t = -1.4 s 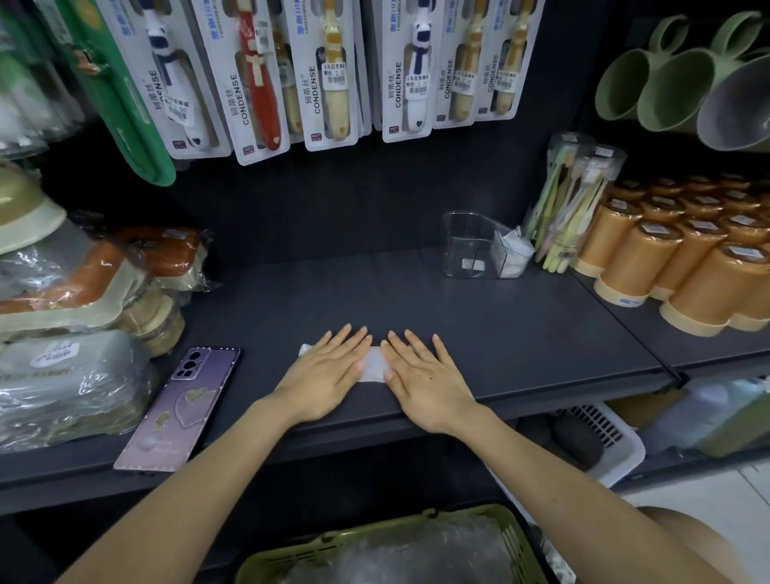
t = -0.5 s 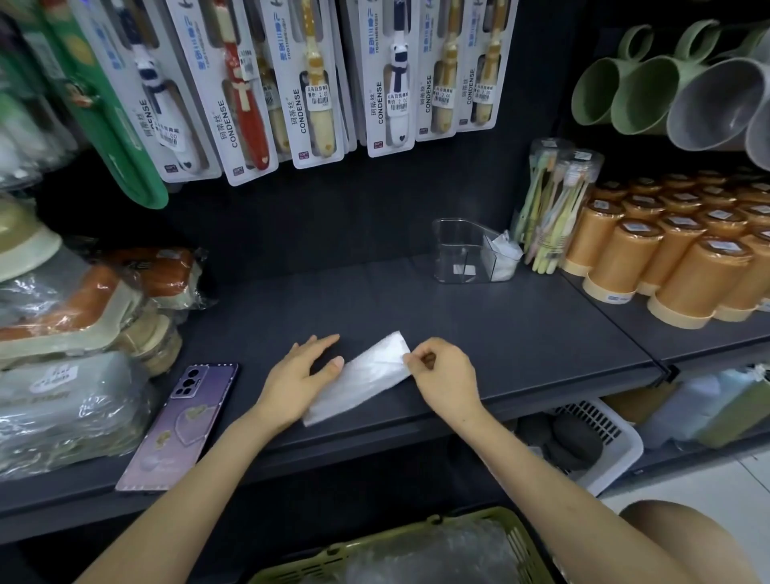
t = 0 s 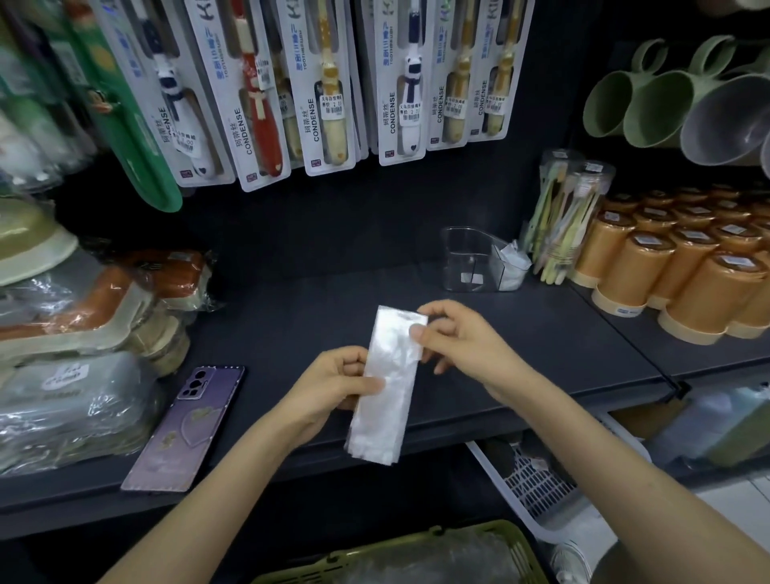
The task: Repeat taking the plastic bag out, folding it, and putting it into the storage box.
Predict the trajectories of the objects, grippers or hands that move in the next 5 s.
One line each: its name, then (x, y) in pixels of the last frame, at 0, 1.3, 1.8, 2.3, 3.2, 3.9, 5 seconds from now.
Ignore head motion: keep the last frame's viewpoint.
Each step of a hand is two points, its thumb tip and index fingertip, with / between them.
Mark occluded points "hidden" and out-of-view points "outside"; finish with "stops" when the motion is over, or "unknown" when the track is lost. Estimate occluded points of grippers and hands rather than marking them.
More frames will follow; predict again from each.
translucent plastic bag: (387, 384) (436, 350) (482, 331) (522, 305) (511, 283) (507, 323) (508, 324)
clear plastic storage box: (482, 261) (482, 261) (482, 261) (482, 261) (504, 288) (502, 310) (502, 312)
left hand: (384, 385)/(386, 374) (430, 372)/(423, 359) (464, 341)/(461, 339) (474, 278)/(464, 275) (470, 291)/(473, 264) (479, 327)/(468, 286) (481, 326)/(469, 288)
right hand: (410, 331)/(413, 322) (452, 324)/(452, 327) (478, 302)/(476, 301) (531, 301)/(533, 310) (515, 277)/(526, 288) (522, 324)/(536, 326) (504, 328)/(515, 311)

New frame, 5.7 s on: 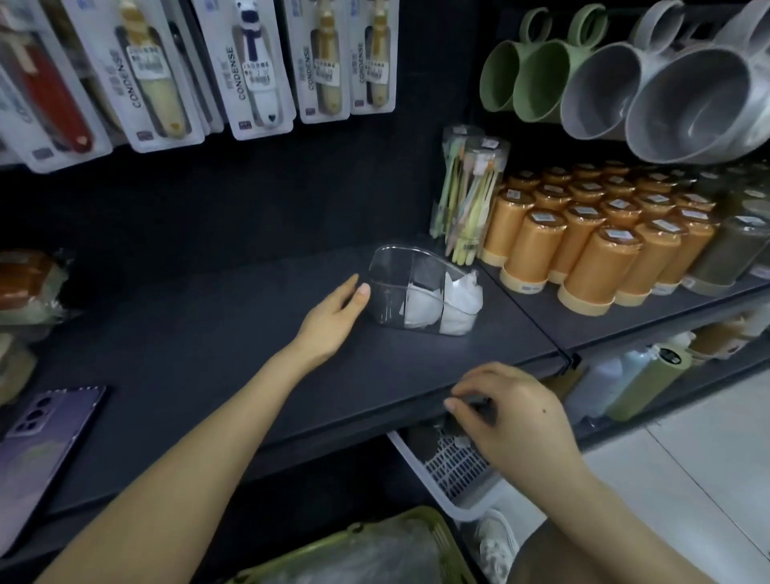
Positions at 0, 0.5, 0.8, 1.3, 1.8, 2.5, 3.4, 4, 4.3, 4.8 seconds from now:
translucent plastic bag: hidden hidden hidden hidden outside (230, 444) (139, 457) (134, 477) (110, 467) (92, 477)
left hand: (368, 287)/(360, 274) (219, 461)/(225, 410) (214, 462)/(226, 407) (214, 462)/(226, 407) (220, 453)/(226, 407) (212, 532)/(190, 451) (35, 342)/(56, 351) (74, 410)/(89, 415) outside outside
right hand: (444, 400)/(453, 398) outside/(392, 553) outside/(379, 553) (359, 581)/(369, 508) outside (233, 328)/(237, 370) (227, 400)/(217, 422) (190, 343)/(229, 407) (288, 311)/(293, 358) (162, 393)/(177, 391)

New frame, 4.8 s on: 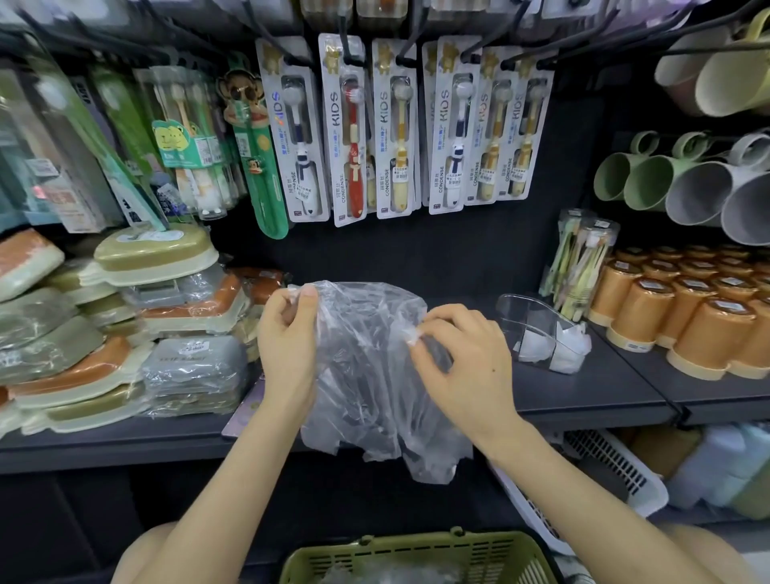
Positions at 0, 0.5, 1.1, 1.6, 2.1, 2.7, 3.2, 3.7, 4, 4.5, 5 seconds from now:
translucent plastic bag: (375, 373) (384, 414) (419, 414) (370, 378) (355, 392) (359, 380) (393, 369) (398, 364) (397, 365) (402, 359) (403, 366)
left hand: (312, 284)/(305, 318) (271, 303)/(288, 320) (372, 298)/(373, 302) (303, 302)/(305, 298) (274, 302)/(280, 305) (273, 294)/(279, 298) (313, 313)/(317, 317) (332, 347)/(331, 378) (343, 384)/(341, 384) (315, 362)/(315, 365) (327, 388)/(310, 385)
right hand: (413, 337)/(415, 341) (473, 325)/(470, 358) (462, 319)/(447, 312) (449, 386)/(449, 340) (481, 399)/(495, 400) (505, 353)/(514, 352) (469, 326)/(476, 325) (450, 382)/(459, 397) (447, 393)/(458, 409) (497, 374)/(511, 386) (508, 390)/(518, 388)

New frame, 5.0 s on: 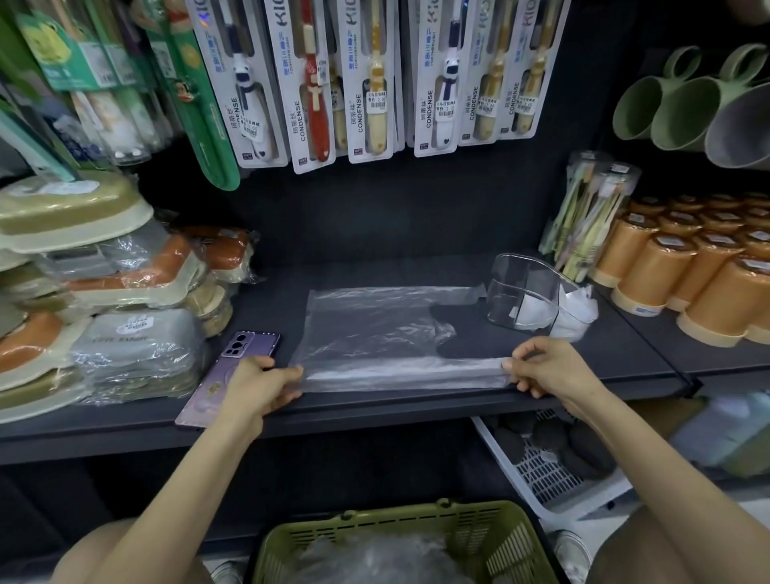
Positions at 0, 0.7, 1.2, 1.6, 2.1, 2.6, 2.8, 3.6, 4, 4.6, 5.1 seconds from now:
translucent plastic bag: (385, 340) (383, 341) (372, 352) (382, 356) (375, 340) (383, 362) (375, 365) (369, 362) (373, 362) (370, 361) (382, 362)
left hand: (299, 366)/(280, 362) (345, 393)/(343, 357) (340, 304)/(328, 286) (341, 306)/(332, 288) (344, 361)/(336, 324) (320, 371)/(324, 379) (285, 372)/(312, 383) (307, 364)/(295, 352) (349, 364)/(335, 328) (347, 364)/(321, 329) (349, 365)/(334, 328)
right hand: (503, 363)/(514, 361) (420, 395)/(422, 377) (360, 307)/(371, 281) (415, 296)/(424, 279) (400, 356)/(400, 325) (413, 411)/(415, 415) (418, 393)/(417, 403) (385, 334)/(382, 344) (376, 330)/(380, 338) (377, 323)/(376, 312) (440, 337)/(441, 313)

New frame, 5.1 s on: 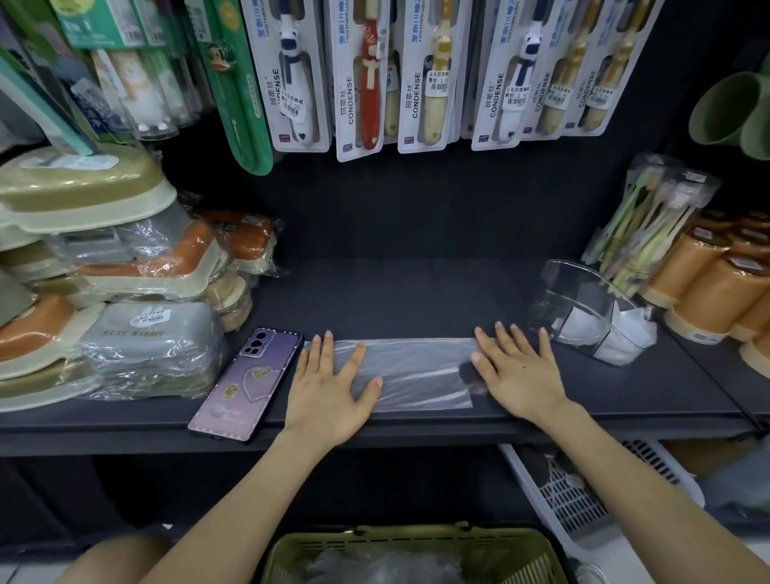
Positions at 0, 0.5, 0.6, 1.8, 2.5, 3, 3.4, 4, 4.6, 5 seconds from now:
translucent plastic bag: (411, 374) (415, 373) (415, 374) (423, 385) (432, 386) (434, 388) (442, 391) (454, 403) (439, 368) (394, 347)
left hand: (379, 378)/(360, 332) (379, 373)/(358, 334) (378, 372)/(357, 331) (355, 358)/(342, 377) (366, 360)/(356, 339) (407, 388)/(396, 341) (406, 385)/(397, 344) (411, 388)/(402, 351) (441, 379)/(443, 402) (403, 364)/(416, 360)
right hand: (478, 353)/(476, 324) (459, 376)/(454, 342) (451, 387)/(453, 363) (469, 368)/(470, 381) (458, 373)/(464, 386) (451, 365)/(443, 348) (507, 399)/(486, 359) (515, 408)/(525, 418) (501, 320)/(488, 322) (426, 372)/(426, 384)

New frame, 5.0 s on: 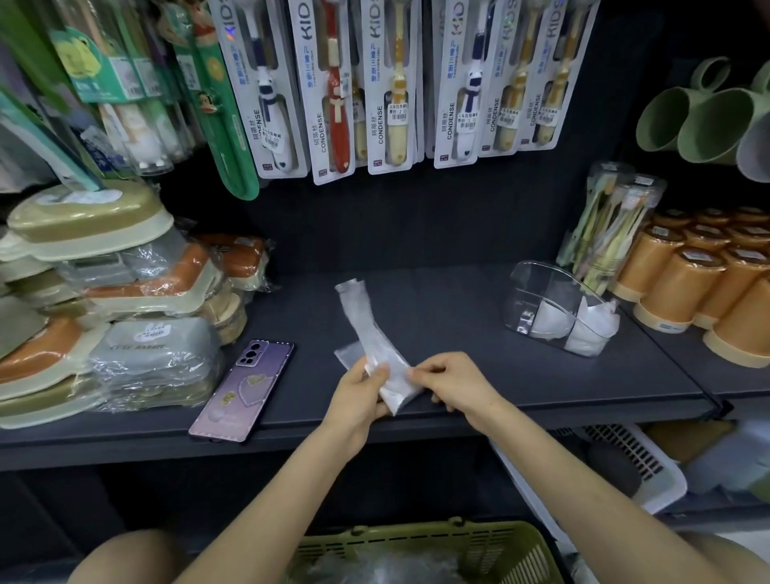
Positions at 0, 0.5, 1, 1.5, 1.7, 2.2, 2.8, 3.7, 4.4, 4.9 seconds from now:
translucent plastic bag: (378, 349) (390, 351) (404, 384) (421, 384) (429, 388) (433, 376) (440, 377) (425, 386) (442, 370) (446, 379)
left hand: (386, 365)/(399, 360) (396, 368)/(396, 341) (371, 348)/(343, 330) (369, 351)/(364, 341) (413, 380)/(414, 358) (422, 386)/(416, 350) (436, 379)/(435, 349) (419, 367)/(427, 345) (431, 369)/(437, 356) (443, 361)/(451, 360)
right hand: (408, 370)/(408, 382) (411, 377)/(418, 383) (429, 399)/(436, 398) (448, 385)/(456, 391) (448, 388)/(456, 390) (459, 369)/(455, 347) (459, 378)/(458, 372) (476, 352)/(482, 359) (447, 369)/(441, 358) (461, 357)/(444, 348)

